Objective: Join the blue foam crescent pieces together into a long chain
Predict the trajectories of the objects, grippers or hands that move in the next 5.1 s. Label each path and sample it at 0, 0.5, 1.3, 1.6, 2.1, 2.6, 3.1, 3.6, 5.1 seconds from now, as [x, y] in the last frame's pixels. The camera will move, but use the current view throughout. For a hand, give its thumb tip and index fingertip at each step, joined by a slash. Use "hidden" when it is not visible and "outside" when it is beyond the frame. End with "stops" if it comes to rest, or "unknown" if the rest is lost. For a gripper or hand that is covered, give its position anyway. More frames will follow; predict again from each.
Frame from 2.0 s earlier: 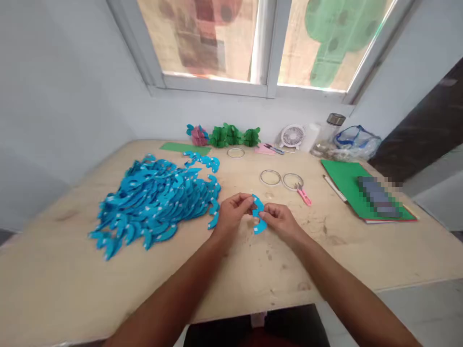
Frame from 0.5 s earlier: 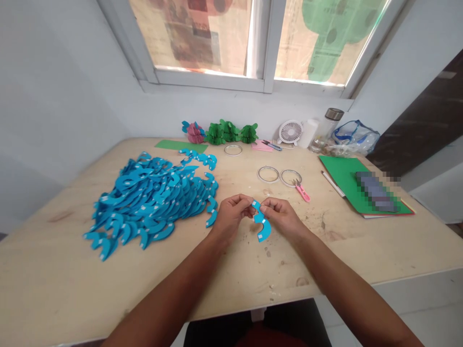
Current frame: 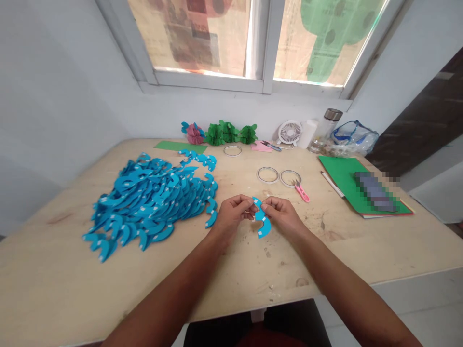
left hand: [255, 202]/[255, 205] [253, 202]/[253, 203] [259, 208]/[260, 213] [259, 208]/[261, 213] [259, 208]/[261, 214] [258, 210]/[261, 215] [258, 208]/[260, 213] [258, 208]/[260, 213] [256, 203]/[256, 208]
right hand: [261, 206]/[262, 212] [268, 202]/[268, 203] [261, 211]/[262, 215] [263, 209]/[261, 215] [264, 211]/[261, 214] [264, 211]/[262, 217] [262, 211]/[261, 217] [264, 210]/[260, 215] [271, 204]/[268, 202]

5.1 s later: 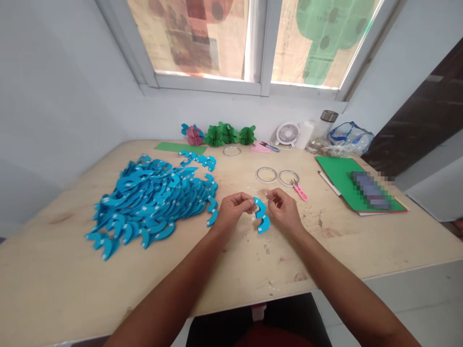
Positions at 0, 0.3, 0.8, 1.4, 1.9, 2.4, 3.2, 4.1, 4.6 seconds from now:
blue foam crescent chain: [261, 216] [260, 214] [259, 213] [260, 216] [257, 217] [257, 225] [267, 208] [265, 214] [263, 213]
blue foam crescent piece: [213, 212] [213, 212] [213, 212] [213, 212] [213, 212] [213, 212] hidden [244, 210] [256, 217]
left hand: [255, 201]/[255, 206] [253, 201]/[253, 205] [253, 200]/[252, 204] [252, 198]/[255, 202] [245, 195]/[249, 196] [252, 200]/[254, 200] [235, 201]/[235, 206] [241, 229]/[242, 226] [251, 230]/[257, 226]
right hand: [270, 202]/[267, 200] [267, 205]/[264, 204] [264, 201]/[260, 202] [259, 207]/[258, 199] [256, 209]/[255, 199] [253, 215]/[250, 203] [266, 198]/[265, 191] [263, 204]/[259, 196] [261, 204]/[258, 197]

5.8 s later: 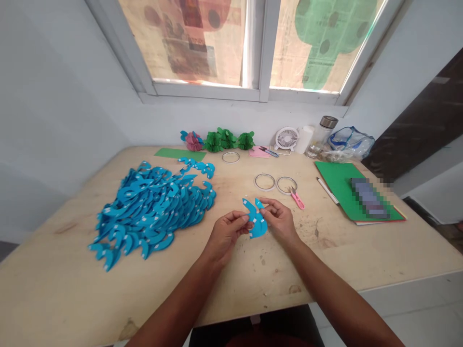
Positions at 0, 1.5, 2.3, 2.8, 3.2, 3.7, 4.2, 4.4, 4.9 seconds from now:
left hand: [250, 219]/[248, 220] [256, 219]/[251, 223] [256, 220]/[251, 218] [255, 221]/[252, 212] stops

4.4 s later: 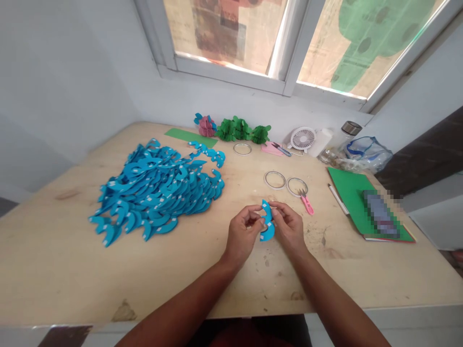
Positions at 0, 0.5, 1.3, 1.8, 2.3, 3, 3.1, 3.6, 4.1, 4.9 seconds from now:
blue foam crescent chain: [268, 222] [269, 221] [268, 229] [268, 230] [266, 230] [264, 230] [264, 230] [263, 228] [266, 230] [266, 231]
left hand: [266, 220]/[263, 210] [266, 221]/[264, 210] [265, 216]/[264, 205] [264, 216]/[263, 208] [263, 215]/[262, 207] [260, 213]/[261, 216] [260, 213]/[262, 215] [261, 214]/[264, 216] [262, 215]/[267, 211] [262, 215]/[266, 220]
right hand: [273, 211]/[268, 206] [273, 211]/[268, 206] [270, 215]/[265, 210] [270, 216]/[265, 212] [268, 217]/[264, 212] stops

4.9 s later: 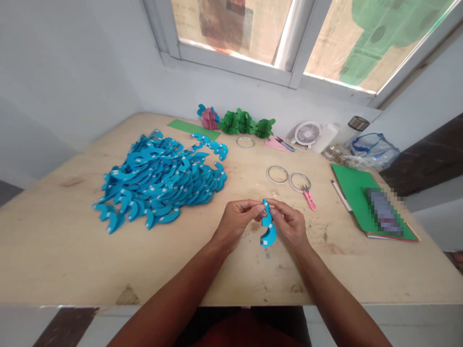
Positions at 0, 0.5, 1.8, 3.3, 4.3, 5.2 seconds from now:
blue foam crescent chain: [268, 224] [266, 224] [270, 218] [264, 207] [264, 207] [266, 215]
left hand: [265, 207]/[268, 213] [265, 206]/[267, 211] [270, 216]/[267, 217] [262, 211]/[261, 210] [262, 208]/[260, 205] [264, 207]/[262, 203]
right hand: [272, 211]/[264, 203] [270, 213]/[262, 204] [275, 206]/[270, 198] [265, 215]/[262, 216] [265, 211]/[261, 216] [268, 208]/[265, 214]

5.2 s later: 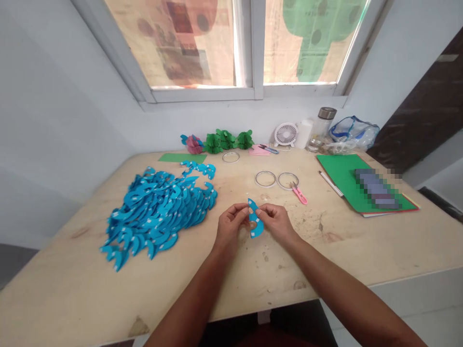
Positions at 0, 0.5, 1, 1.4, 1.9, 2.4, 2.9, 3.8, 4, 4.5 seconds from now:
left hand: [250, 211]/[250, 208] [250, 210]/[247, 211] [244, 207]/[246, 211] [244, 208]/[243, 214] [242, 207]/[243, 212] [246, 211]/[246, 218] [248, 212]/[249, 220] [254, 216]/[254, 221] [253, 214]/[254, 221] [240, 209]/[240, 215]

